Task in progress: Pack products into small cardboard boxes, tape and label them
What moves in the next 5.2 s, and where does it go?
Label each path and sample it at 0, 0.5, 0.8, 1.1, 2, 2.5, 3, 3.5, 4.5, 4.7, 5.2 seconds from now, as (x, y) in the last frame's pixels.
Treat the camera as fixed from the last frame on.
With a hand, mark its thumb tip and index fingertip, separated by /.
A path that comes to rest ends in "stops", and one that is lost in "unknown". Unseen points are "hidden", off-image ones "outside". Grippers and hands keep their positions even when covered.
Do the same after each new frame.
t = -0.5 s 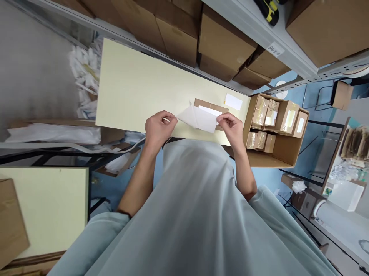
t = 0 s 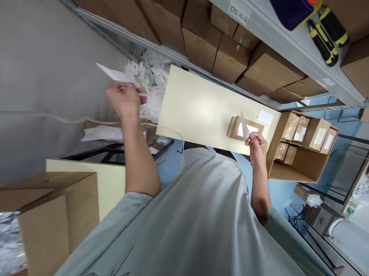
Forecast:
white shipping label with yellow mark: (244, 128) (234, 130) (246, 127) (250, 134) (253, 141) (250, 137) (258, 139) (251, 138) (244, 130) stops
left hand: (132, 87)/(135, 86) (182, 79)/(173, 79) (247, 135)/(238, 137) (254, 137)/(244, 139) (249, 149)/(247, 148) (240, 136)/(237, 134) (240, 134)/(239, 133) (241, 135)/(240, 135) (236, 127)/(233, 126) stops
right hand: (250, 133)/(250, 137) (244, 139)/(242, 143) (248, 142)/(246, 143) (250, 147)/(246, 148) (263, 142)/(259, 144) (263, 145)/(263, 147) (266, 147)/(265, 148) (264, 146)/(264, 147) (254, 131)/(254, 135) stops

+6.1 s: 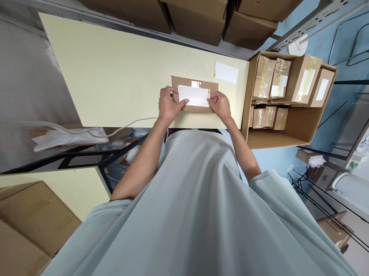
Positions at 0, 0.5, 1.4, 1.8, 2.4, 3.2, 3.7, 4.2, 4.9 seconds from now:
left hand: (189, 101)/(178, 93) (185, 89)/(176, 83) (191, 99)/(188, 84) (198, 102)/(195, 88) (190, 105)/(187, 89) (194, 119)/(190, 99) (185, 115)/(190, 99) (167, 111)/(164, 95) (170, 115)/(171, 102)
right hand: (206, 98)/(209, 99) (186, 101)/(188, 86) (200, 101)/(199, 88) (199, 100)/(199, 87) (206, 105)/(207, 91) (201, 114)/(207, 101) (202, 115)/(212, 104) (211, 120)/(222, 114) (207, 116)/(218, 111)

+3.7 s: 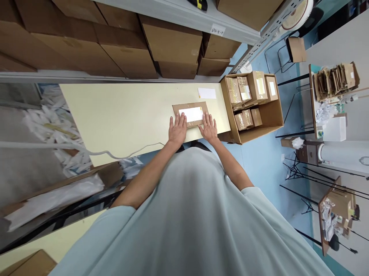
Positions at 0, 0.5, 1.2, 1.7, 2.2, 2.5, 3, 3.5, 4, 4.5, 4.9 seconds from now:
small taped cardboard box: (191, 114) (191, 114) (191, 114) (192, 115) (200, 123) (202, 125) (211, 121) (249, 114) (248, 124) (239, 121) (239, 124)
left hand: (187, 127)/(187, 115) (173, 128)/(167, 118) (175, 131)/(173, 122) (180, 135)/(178, 124) (189, 127)/(187, 120) (192, 130)/(189, 121) unknown
right hand: (199, 124)/(204, 114) (207, 127)/(213, 122) (203, 125)/(209, 120) (203, 125)/(206, 120) (210, 125)/(215, 118) (211, 128)/(216, 121) (217, 128)/(217, 126) (252, 127)/(245, 127) (251, 131)/(247, 131) (238, 129)/(233, 130) (245, 126)/(242, 128)

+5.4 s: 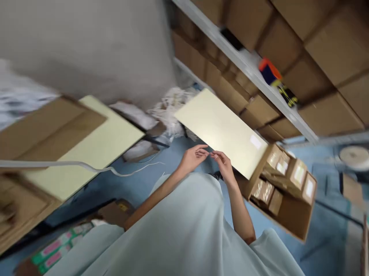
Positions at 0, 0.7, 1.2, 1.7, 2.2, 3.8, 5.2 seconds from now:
left hand: (208, 154)/(207, 148) outside outside outside outside outside (165, 136)/(160, 125)
right hand: (214, 155)/(211, 153) outside outside outside outside unknown

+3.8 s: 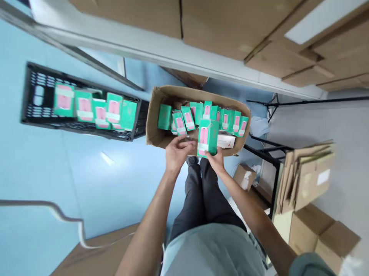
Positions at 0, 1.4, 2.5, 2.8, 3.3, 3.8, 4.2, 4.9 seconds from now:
left hand: (195, 144)/(188, 136) outside outside outside outside outside outside outside

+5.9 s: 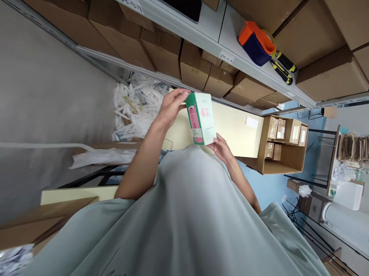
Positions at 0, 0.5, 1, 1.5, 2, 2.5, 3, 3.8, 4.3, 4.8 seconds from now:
green and pink product box: (201, 119) (212, 121) (217, 123) (220, 118) (212, 122) (216, 130) (214, 125) (207, 139) (220, 122) (218, 138)
left hand: (191, 93)/(190, 94) (211, 109)/(204, 98) (216, 115)/(205, 98) (218, 137)/(211, 128) (211, 140)/(201, 129) (200, 138)/(205, 138) (207, 140)/(201, 133) (197, 124)/(198, 131) (206, 137)/(203, 128) (223, 134)/(217, 126)
right hand: (212, 138)/(207, 133) (218, 137)/(212, 130) (216, 140)/(216, 133) (219, 134)/(215, 128) (218, 108)/(218, 101) (227, 116)/(221, 110) (228, 116)/(224, 109) (209, 154)/(211, 144) (234, 110)/(231, 111) (201, 129)/(199, 135)

